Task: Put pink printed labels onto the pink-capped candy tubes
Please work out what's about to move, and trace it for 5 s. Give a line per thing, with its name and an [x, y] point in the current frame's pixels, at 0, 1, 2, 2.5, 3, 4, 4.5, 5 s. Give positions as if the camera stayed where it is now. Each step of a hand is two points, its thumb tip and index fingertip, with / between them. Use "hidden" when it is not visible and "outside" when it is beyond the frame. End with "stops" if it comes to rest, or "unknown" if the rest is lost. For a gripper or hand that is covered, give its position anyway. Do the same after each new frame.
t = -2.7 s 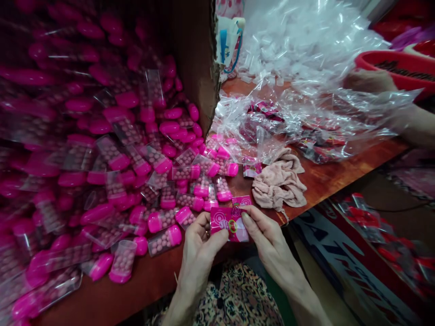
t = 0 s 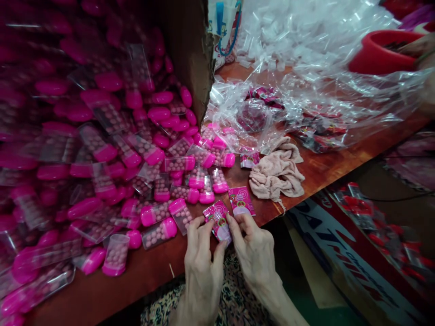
pink printed label sleeve: [220, 221] [223, 217] [235, 213] [219, 234] [211, 237] [191, 238] [188, 247] [163, 264]
pink printed label sleeve: hidden [212, 219] [217, 216] [219, 212] stops
left hand: [218, 236]/[217, 221] [215, 236]/[217, 223] [215, 231]/[219, 219] [221, 221]/[222, 218] [214, 224]/[211, 230] [189, 226]/[189, 223] [186, 232]/[185, 233] [159, 239]/[155, 239]
right hand: [230, 217]/[232, 226] [233, 216]/[231, 221] [245, 216]/[243, 217] [230, 229]/[228, 233] [216, 238]/[218, 251] [208, 237]/[200, 233] [195, 238]/[194, 249] [181, 251]/[179, 237]

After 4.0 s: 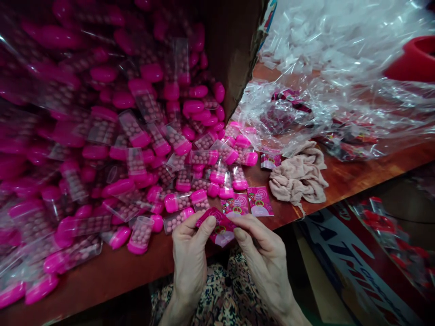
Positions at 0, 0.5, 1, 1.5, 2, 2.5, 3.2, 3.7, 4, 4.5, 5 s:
pink printed label sleeve: [217, 226] [213, 235] [190, 247] [159, 238] [160, 229] [165, 229] [170, 217] [179, 212] [182, 211] [188, 210] [191, 214]
pink-capped candy tube: [200, 202] [200, 202] [200, 202] [202, 205] [200, 235] [195, 245] [198, 237] [199, 235] [202, 233] [205, 233] [204, 238]
left hand: [216, 216]/[216, 213] [212, 221]/[210, 222] [187, 224]/[181, 224] [151, 221]/[148, 225] [146, 212]/[144, 218] [153, 209]/[152, 218] [181, 207]/[188, 209] [193, 209]/[197, 201] [193, 209]/[197, 196] [202, 217]/[211, 215] [204, 224]/[214, 220]
right hand: [234, 228]/[226, 223] [221, 228]/[220, 237] [207, 238]/[204, 225] [199, 213]/[209, 198] [190, 250]/[193, 241] [184, 264]/[188, 253] [192, 250]/[192, 246] [193, 248]/[190, 242] [196, 243]/[192, 236] [198, 244]/[194, 235] [196, 246]/[193, 239]

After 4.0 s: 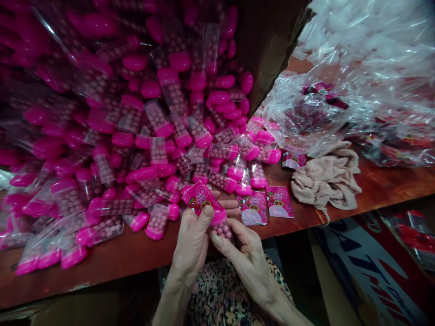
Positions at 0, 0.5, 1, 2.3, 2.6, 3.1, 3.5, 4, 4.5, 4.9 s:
pink printed label sleeve: [203, 202] [209, 202] [211, 206] [198, 209] [198, 214] [202, 211] [200, 208] [207, 205] [201, 209] [209, 212]
pink-capped candy tube: [221, 226] [224, 227] [223, 231] [218, 234] [219, 239] [219, 237] [220, 235] [221, 235] [215, 240] [219, 240]
left hand: [214, 201]/[217, 189] [223, 210]/[232, 209] [225, 217]/[234, 214] [222, 218]/[226, 214] [215, 220]/[226, 222] [229, 233]/[236, 221] [218, 218]/[224, 211] [225, 223]/[231, 215] [223, 225]/[227, 225] [229, 233]/[235, 229]
right hand: [214, 234]/[210, 228] [216, 236]/[212, 227] [214, 238]/[210, 231] [212, 242]/[205, 227] [214, 252]/[205, 232] [215, 249]/[209, 244] [212, 245]/[208, 241] [216, 243]/[211, 237] [211, 244]/[204, 237] [214, 247]/[206, 234]

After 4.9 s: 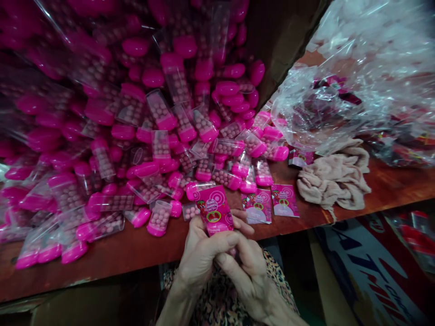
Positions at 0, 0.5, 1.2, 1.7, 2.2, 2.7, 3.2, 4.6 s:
pink printed label sleeve: [214, 210] [201, 207] [223, 200] [217, 193] [232, 197] [228, 197] [222, 198] [213, 189]
pink-capped candy tube: [226, 240] [220, 236] [233, 229] [224, 224] [229, 223] [225, 227] [218, 224] [215, 218]
left hand: [236, 233]/[242, 229] [213, 203]/[227, 212] [236, 216]/[240, 220] [226, 209]/[236, 211] [238, 216]/[230, 209] [229, 210]/[223, 209] [224, 215]/[215, 207] [215, 205]/[216, 203]
right hand: [219, 247]/[210, 233] [216, 242]/[206, 229] [225, 237]/[224, 239] [254, 221]/[249, 208] [244, 203]/[246, 216] [241, 210]/[238, 219] [233, 214]/[233, 224] [238, 211]/[237, 219]

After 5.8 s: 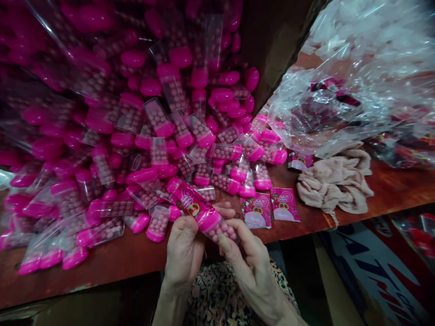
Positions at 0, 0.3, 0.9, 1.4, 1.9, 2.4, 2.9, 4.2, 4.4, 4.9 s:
pink printed label sleeve: [194, 206] [188, 210] [191, 209] [184, 214] [193, 211] [191, 206] [195, 208] [197, 211] [197, 216] [189, 208]
pink-capped candy tube: [219, 227] [215, 229] [217, 233] [213, 235] [218, 239] [215, 231] [220, 233] [220, 238] [221, 243] [213, 233]
left hand: [195, 214]/[211, 224] [202, 209]/[214, 212] [209, 217]/[220, 218] [203, 215]/[215, 215] [217, 217]/[226, 222] [210, 209]/[216, 210] [219, 218]/[228, 215] [211, 214]/[226, 217] [213, 219]/[226, 217] [206, 215]/[214, 208]
right hand: [223, 236]/[216, 231] [216, 237]/[210, 230] [217, 244]/[210, 228] [215, 245]/[209, 234] [215, 245]/[207, 230] [213, 235]/[204, 227] [217, 237]/[209, 228] [217, 244]/[211, 238] [218, 248]/[211, 242] [212, 237]/[205, 243]

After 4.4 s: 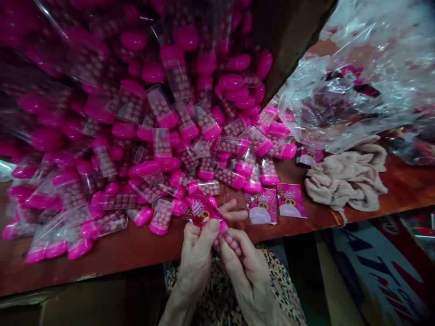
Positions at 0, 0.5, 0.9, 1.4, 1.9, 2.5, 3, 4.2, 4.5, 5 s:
pink printed label sleeve: [202, 211] [193, 203] [195, 204] [177, 210] [180, 209] [211, 218] [212, 220] [196, 218] [196, 216] [193, 214]
pink-capped candy tube: [226, 238] [218, 228] [218, 229] [212, 234] [233, 211] [231, 206] [231, 206] [231, 206] [231, 210] [231, 229]
left hand: [218, 214]/[232, 213] [211, 210]/[219, 203] [204, 208]/[219, 206] [175, 200]/[187, 206] [177, 201]/[192, 202] [209, 211]/[214, 222] [207, 208]/[213, 206] [185, 207]/[191, 210] [186, 203]/[192, 208] [184, 203]/[191, 205]
right hand: [223, 243]/[215, 237] [217, 232]/[210, 238] [215, 234]/[207, 232] [217, 240]/[210, 243] [240, 221]/[249, 204] [232, 224]/[230, 218] [237, 221]/[229, 213] [248, 215]/[250, 201] [231, 217]/[237, 208] [226, 237]/[233, 229]

